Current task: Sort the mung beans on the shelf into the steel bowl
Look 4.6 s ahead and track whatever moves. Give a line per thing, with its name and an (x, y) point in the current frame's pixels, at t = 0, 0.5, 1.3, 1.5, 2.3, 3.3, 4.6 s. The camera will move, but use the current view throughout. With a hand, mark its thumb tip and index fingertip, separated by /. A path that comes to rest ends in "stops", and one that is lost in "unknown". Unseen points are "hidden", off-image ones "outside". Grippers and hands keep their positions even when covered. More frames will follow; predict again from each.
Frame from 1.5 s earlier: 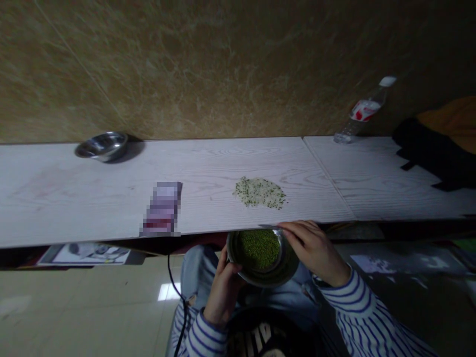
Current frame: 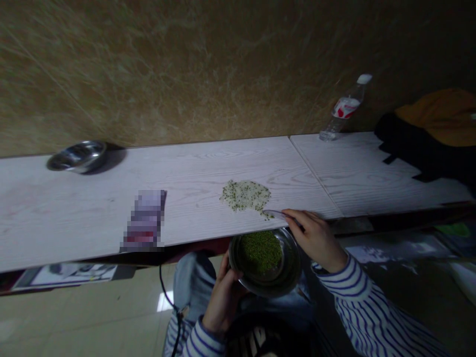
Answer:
clear plastic scraper: (276, 214) (275, 221) (268, 197) (265, 207) (281, 208) (281, 218) (273, 218)
right hand: (289, 219)/(281, 212) (288, 217)/(279, 216) (280, 197)/(272, 195) (280, 205)/(272, 204) (296, 211)/(288, 206) (295, 224)/(287, 217) (288, 222)/(279, 217)

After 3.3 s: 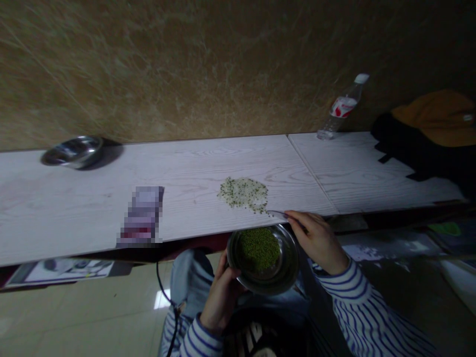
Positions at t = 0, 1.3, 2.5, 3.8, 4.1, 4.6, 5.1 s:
steel bowl of mung beans: (263, 259) (262, 258) (261, 257) (252, 257) (254, 256) stops
clear plastic scraper: (277, 214) (270, 214) (267, 216) (252, 199) (258, 187) (273, 174) (276, 183)
left hand: (239, 269)/(234, 243) (238, 268)/(234, 243) (237, 266)/(232, 242) (229, 265)/(223, 241) (232, 263)/(227, 240) stops
right hand: (291, 221)/(283, 214) (285, 218)/(276, 213) (280, 220)/(273, 213) (265, 198)/(255, 195) (270, 187)/(262, 184) (281, 176)/(277, 171) (283, 186)/(280, 179)

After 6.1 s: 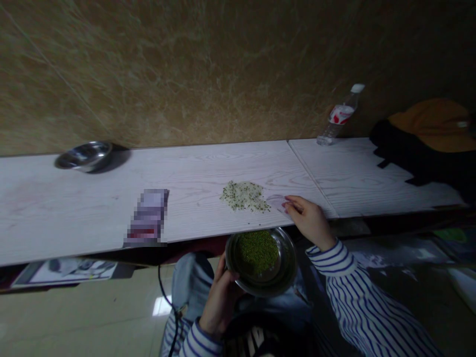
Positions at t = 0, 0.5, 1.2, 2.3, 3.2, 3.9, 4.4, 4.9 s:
steel bowl of mung beans: (261, 262) (261, 262) (262, 262) (260, 261) (245, 260) (248, 266) (246, 265) (240, 262)
clear plastic scraper: (277, 203) (276, 211) (279, 217) (273, 216) (251, 223) (271, 222) (277, 211) (236, 171)
left hand: (237, 271)/(232, 245) (238, 272)/(233, 246) (239, 272)/(234, 246) (237, 272)/(233, 245) (224, 272)/(218, 246) (226, 277)/(220, 253) (223, 272)/(219, 250) (216, 267)/(211, 249)
right hand: (285, 205)/(282, 198) (286, 213)/(282, 205) (290, 221)/(286, 213) (284, 219)/(277, 211) (264, 225)/(255, 218) (286, 226)/(279, 218) (290, 214)/(287, 210) (248, 170)/(242, 169)

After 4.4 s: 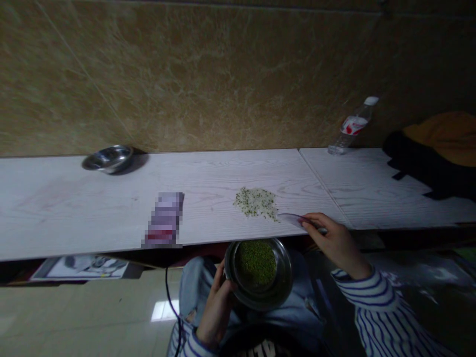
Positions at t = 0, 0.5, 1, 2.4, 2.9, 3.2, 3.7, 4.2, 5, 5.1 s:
steel bowl of mung beans: (258, 273) (251, 269) (248, 268) (256, 269) stops
clear plastic scraper: (291, 219) (250, 178) (243, 190) (253, 212) (254, 217) (256, 219) (258, 218) (251, 224) stops
left hand: (235, 278)/(230, 256) (228, 273)/(222, 254) (225, 270)/(219, 252) (234, 279)/(229, 255) stops
right hand: (304, 223)/(300, 218) (261, 177)/(255, 176) (251, 185)/(245, 187) (266, 209)/(256, 210) (268, 215)/(258, 216) (268, 217)/(258, 218) (270, 218)/(263, 213) (263, 223)/(253, 217) stops

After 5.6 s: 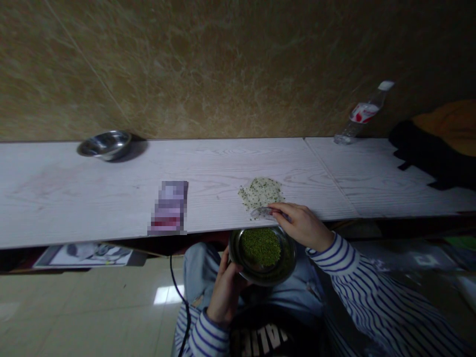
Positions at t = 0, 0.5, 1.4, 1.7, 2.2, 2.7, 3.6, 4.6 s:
steel bowl of mung beans: (263, 255) (262, 254) (261, 254) (261, 254) (261, 255) (258, 254) (256, 254) (253, 254)
clear plastic scraper: (262, 212) (264, 212) (272, 216) (270, 211) (266, 216) (261, 213) (256, 209) (256, 210)
right hand: (276, 213)/(265, 206) (276, 213)/(267, 207) (286, 218)/(276, 212) (283, 214)/(275, 207) (279, 216)/(271, 210) (275, 213)/(266, 206) (269, 211)/(262, 204) (269, 211)/(259, 205)

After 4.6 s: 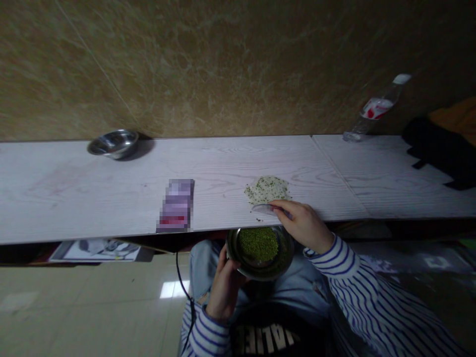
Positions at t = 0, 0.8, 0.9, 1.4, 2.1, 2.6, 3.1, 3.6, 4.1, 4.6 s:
steel bowl of mung beans: (260, 253) (253, 255) (255, 256) (261, 261) (259, 255) (267, 257) (269, 258) (274, 258) stops
clear plastic scraper: (263, 209) (248, 226) (248, 228) (272, 220) (305, 205) (299, 212) (297, 209) (295, 215) stops
left hand: (239, 261)/(234, 240) (233, 267)/(227, 241) (235, 269)/(230, 243) (240, 274)/(233, 247) (235, 256)/(231, 235) (244, 260)/(238, 239) (246, 260)/(239, 240) (251, 261)/(243, 240) (253, 262)/(245, 240) (254, 262)/(247, 240)
right hand: (276, 210)/(266, 204) (265, 232)/(251, 227) (267, 235)/(252, 230) (290, 228)/(282, 218) (319, 215)/(316, 204) (315, 218)/(308, 212) (312, 213)/(305, 207) (312, 218)/(302, 213) (313, 218)/(303, 211) (310, 220)/(300, 214)

